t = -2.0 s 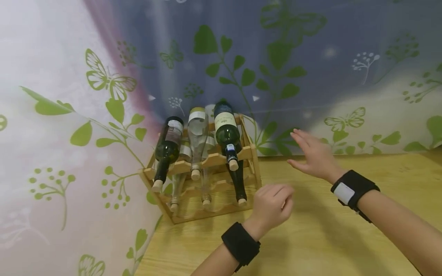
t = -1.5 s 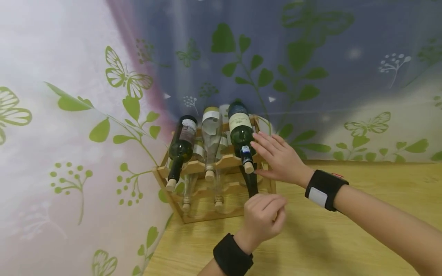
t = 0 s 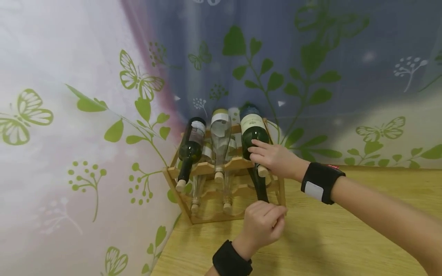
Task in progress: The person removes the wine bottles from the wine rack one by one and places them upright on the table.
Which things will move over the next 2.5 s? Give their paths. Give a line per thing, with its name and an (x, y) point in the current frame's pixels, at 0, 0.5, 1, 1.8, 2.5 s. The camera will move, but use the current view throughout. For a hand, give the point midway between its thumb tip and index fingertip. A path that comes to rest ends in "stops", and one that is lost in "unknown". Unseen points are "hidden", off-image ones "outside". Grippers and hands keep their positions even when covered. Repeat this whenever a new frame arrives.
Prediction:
green wine bottle with blue neck foil: (254, 135) (288, 113) (361, 138) (361, 179) (345, 170)
left hand: (281, 207) (294, 206) (309, 205) (347, 176) (342, 166)
right hand: (254, 157) (278, 134) (343, 91) (343, 117) (377, 126)

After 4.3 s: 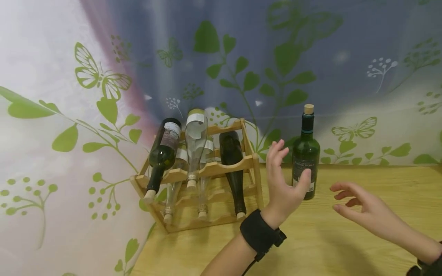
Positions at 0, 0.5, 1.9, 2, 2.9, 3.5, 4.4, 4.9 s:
clear bottle with yellow and white label: (195, 140) (195, 140) (194, 141) (194, 141) (221, 125) (306, 136) (348, 193) (358, 159)
left hand: (294, 158) (272, 200) (229, 234) (229, 234) (247, 224) (281, 186) (337, 190) (353, 158)
right hand: (326, 192) (253, 177) (186, 172) (188, 174) (222, 161) (294, 113) (329, 131) (413, 138)

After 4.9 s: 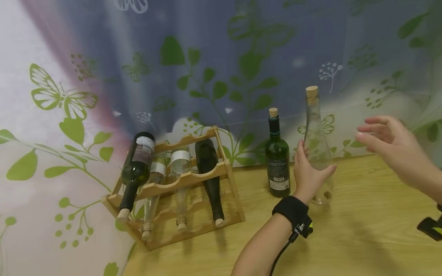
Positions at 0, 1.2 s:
right hand: (354, 128) (389, 160)

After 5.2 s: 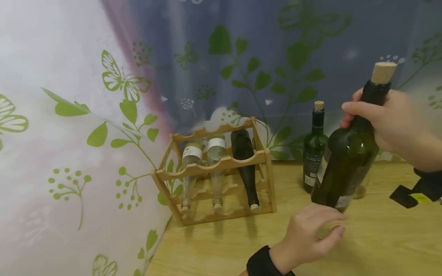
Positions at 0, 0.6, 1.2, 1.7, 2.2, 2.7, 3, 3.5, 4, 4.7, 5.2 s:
dark wine bottle with purple label: (349, 153) (341, 182) (324, 172) stops
dark tapered champagne bottle: (244, 158) (244, 158) (244, 158) (244, 158) (244, 158) (244, 158) (244, 158) (244, 158) (240, 157) (244, 171) (249, 187)
left hand: (339, 217) (333, 175) (320, 167) (321, 166) (309, 165) (305, 186) (299, 210) (292, 226) (288, 227) (272, 218) (256, 223)
right hand: (338, 107) (323, 140) (344, 156) (362, 191) (348, 194) (303, 188) (274, 195) (243, 191) (240, 191) (242, 202) (250, 219)

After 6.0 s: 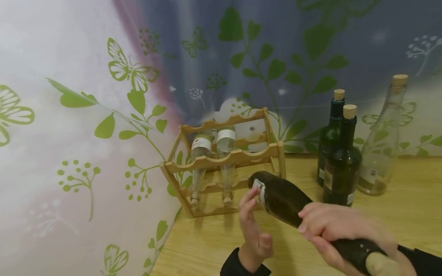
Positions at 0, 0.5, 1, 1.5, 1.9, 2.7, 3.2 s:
dark tapered champagne bottle: (298, 209) (370, 229) (422, 230) (419, 176) (401, 169) (399, 164) (399, 164)
left hand: (259, 212) (331, 200) (403, 230) (412, 180) (396, 170) (397, 199) (319, 227)
right hand: (312, 232) (359, 171) (406, 161) outside outside outside (328, 201)

